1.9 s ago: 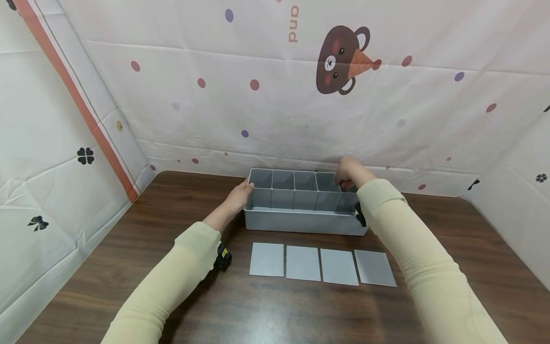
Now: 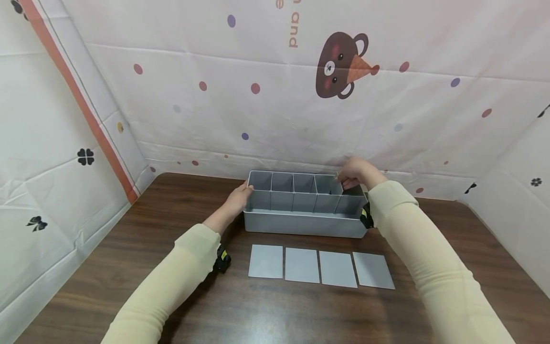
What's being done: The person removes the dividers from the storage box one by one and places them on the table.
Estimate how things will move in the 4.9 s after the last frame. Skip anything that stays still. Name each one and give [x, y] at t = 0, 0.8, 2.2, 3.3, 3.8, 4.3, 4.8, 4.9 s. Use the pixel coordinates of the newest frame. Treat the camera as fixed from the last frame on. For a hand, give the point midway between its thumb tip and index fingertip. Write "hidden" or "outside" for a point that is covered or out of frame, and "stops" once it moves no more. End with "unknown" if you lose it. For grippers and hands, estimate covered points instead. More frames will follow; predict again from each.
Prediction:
gray plastic divider: [339, 187] [339, 186] [340, 183] [341, 181] [342, 179] [342, 177] stops
right hand: [339, 181] [340, 179] [342, 173] [344, 169] [346, 167] [349, 166] stops

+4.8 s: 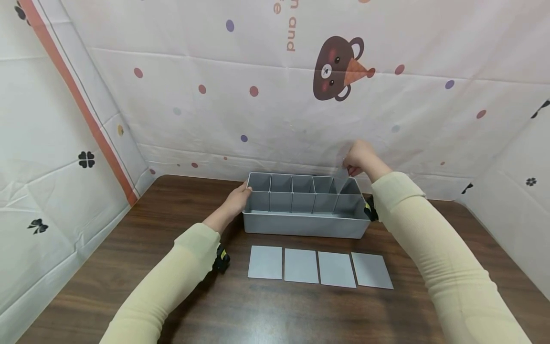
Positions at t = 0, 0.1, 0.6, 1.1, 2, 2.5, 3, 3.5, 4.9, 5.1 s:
gray plastic divider: [341, 177] [341, 176] [338, 174] [344, 164] [305, 204] [291, 248] [273, 305] [266, 312] stops
right hand: [348, 167] [348, 167] [345, 167] [353, 153] [308, 189] [289, 232] [267, 286] [263, 301] stops

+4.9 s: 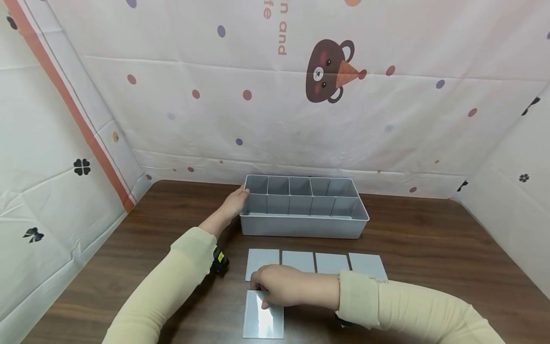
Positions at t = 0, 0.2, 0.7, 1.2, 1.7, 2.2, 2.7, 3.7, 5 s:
right hand: [261, 306] [259, 305] [260, 283] [311, 184] [315, 188] [316, 190] [315, 187] [315, 186] [315, 181]

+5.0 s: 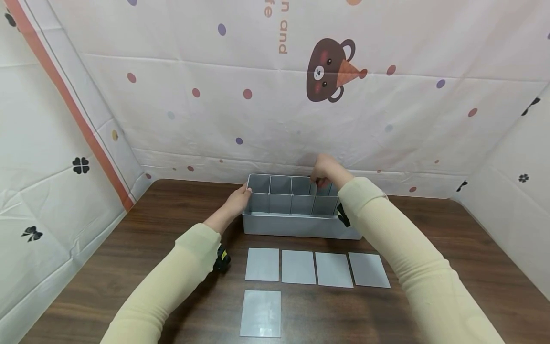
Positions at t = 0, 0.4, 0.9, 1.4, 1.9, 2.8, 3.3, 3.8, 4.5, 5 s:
gray plastic divider: [315, 184] [315, 183] [315, 181] [315, 180] [317, 177] [303, 180] [315, 272] [308, 303] [302, 308] [302, 309]
right hand: [315, 181] [316, 178] [317, 174] [319, 172] [320, 169] [310, 171] [316, 259] [307, 293] [301, 302] [302, 303]

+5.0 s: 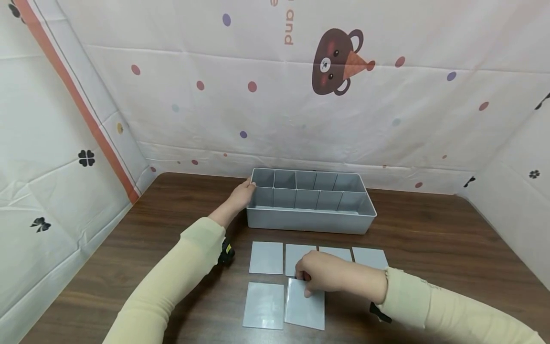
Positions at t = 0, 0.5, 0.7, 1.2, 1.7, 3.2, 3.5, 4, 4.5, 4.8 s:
right hand: [305, 297] [304, 295] [303, 295] [304, 296] [302, 288] [300, 175] stops

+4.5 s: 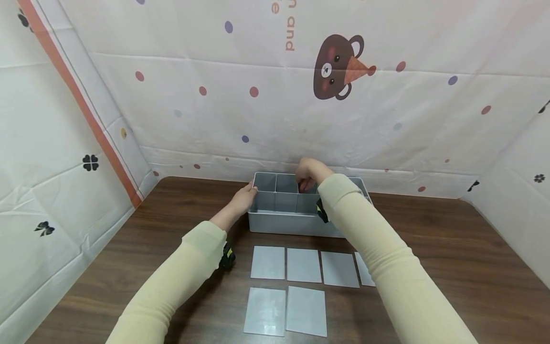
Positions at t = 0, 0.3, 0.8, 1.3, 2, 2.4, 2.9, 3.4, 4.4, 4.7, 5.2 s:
gray plastic divider: [297, 184] [298, 184] [298, 182] [298, 181] [298, 181] [298, 179] [298, 177] [299, 173] [297, 170] [299, 170] [304, 177]
right hand: [298, 183] [299, 181] [298, 179] [298, 178] [298, 175] [299, 173] [299, 172] [300, 165] [304, 159] [306, 159] [311, 166]

